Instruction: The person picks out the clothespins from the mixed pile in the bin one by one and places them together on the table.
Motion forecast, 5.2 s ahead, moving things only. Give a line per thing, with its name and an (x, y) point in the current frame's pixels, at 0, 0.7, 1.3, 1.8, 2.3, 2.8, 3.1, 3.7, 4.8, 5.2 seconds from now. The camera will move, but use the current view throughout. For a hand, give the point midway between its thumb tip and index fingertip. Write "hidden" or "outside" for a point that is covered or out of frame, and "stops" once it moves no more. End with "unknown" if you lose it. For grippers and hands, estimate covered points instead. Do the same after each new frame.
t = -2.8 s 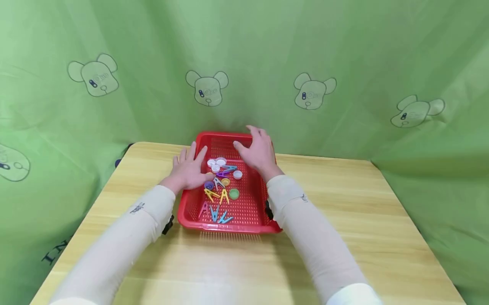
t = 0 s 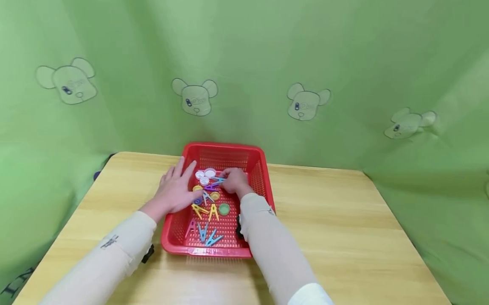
light blue clothespin: (218, 181) (217, 180) (216, 175) (217, 166) (223, 157) (237, 151) (249, 149) (270, 148) (290, 173) (289, 179)
right hand: (232, 182) (232, 182) (231, 177) (232, 169) (238, 161) (252, 157) (263, 155) (283, 155) (302, 178) (303, 186)

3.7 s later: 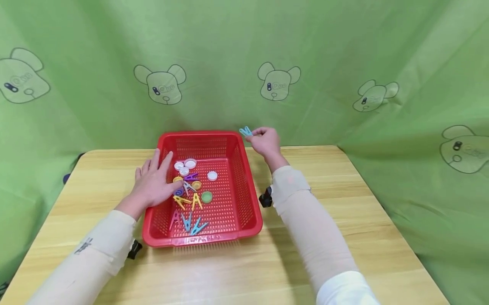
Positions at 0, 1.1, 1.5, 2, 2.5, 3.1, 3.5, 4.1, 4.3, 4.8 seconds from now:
light blue clothespin: (246, 131) (268, 153) (268, 160) (267, 164) (267, 166) (268, 166) (267, 165) (271, 161) stops
right hand: (260, 137) (281, 158) (283, 165) (281, 168) (282, 165) (280, 170) (279, 168) (283, 162) stops

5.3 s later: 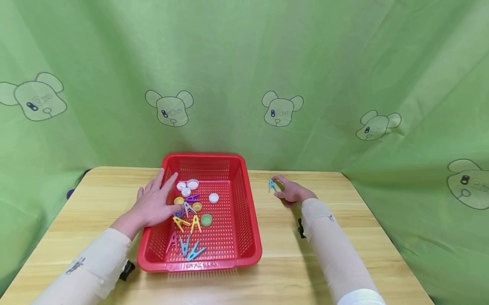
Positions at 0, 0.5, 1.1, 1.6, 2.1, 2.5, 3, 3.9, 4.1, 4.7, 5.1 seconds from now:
right hand: (284, 186) (286, 184) (285, 171) (272, 161) (257, 152) (241, 147) (224, 152) (212, 179) (213, 186) (214, 196) (210, 196)

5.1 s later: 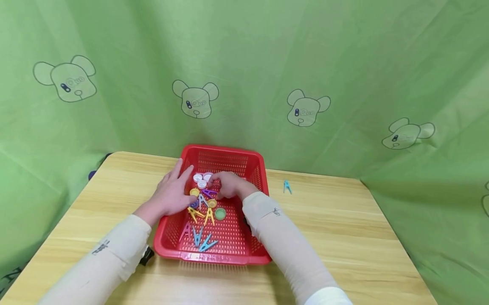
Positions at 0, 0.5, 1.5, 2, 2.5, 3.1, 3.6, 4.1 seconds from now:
purple clothespin: (209, 192) (209, 193) (209, 192) (208, 192) (208, 188) (211, 180) (220, 172) (228, 164)
right hand: (225, 191) (221, 194) (220, 194) (219, 194) (219, 189) (221, 183) (227, 176) (236, 167)

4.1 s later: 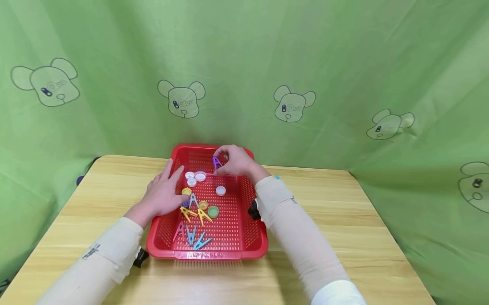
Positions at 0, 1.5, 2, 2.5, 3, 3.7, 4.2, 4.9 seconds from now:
purple clothespin: (217, 163) (256, 159) (269, 163) (279, 166) (287, 172) (293, 176) (293, 179) (292, 181)
right hand: (227, 165) (265, 162) (279, 165) (288, 169) (296, 174) (302, 178) (303, 180) (301, 183)

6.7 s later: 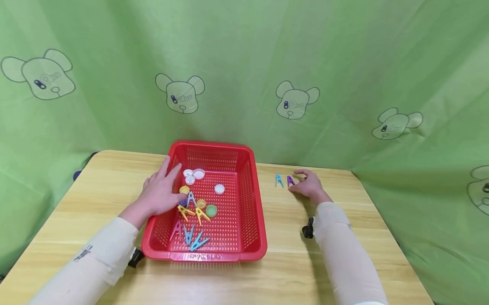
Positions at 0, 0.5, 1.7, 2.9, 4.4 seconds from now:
right hand: (303, 180) (304, 170) (271, 149) (224, 147) (209, 190)

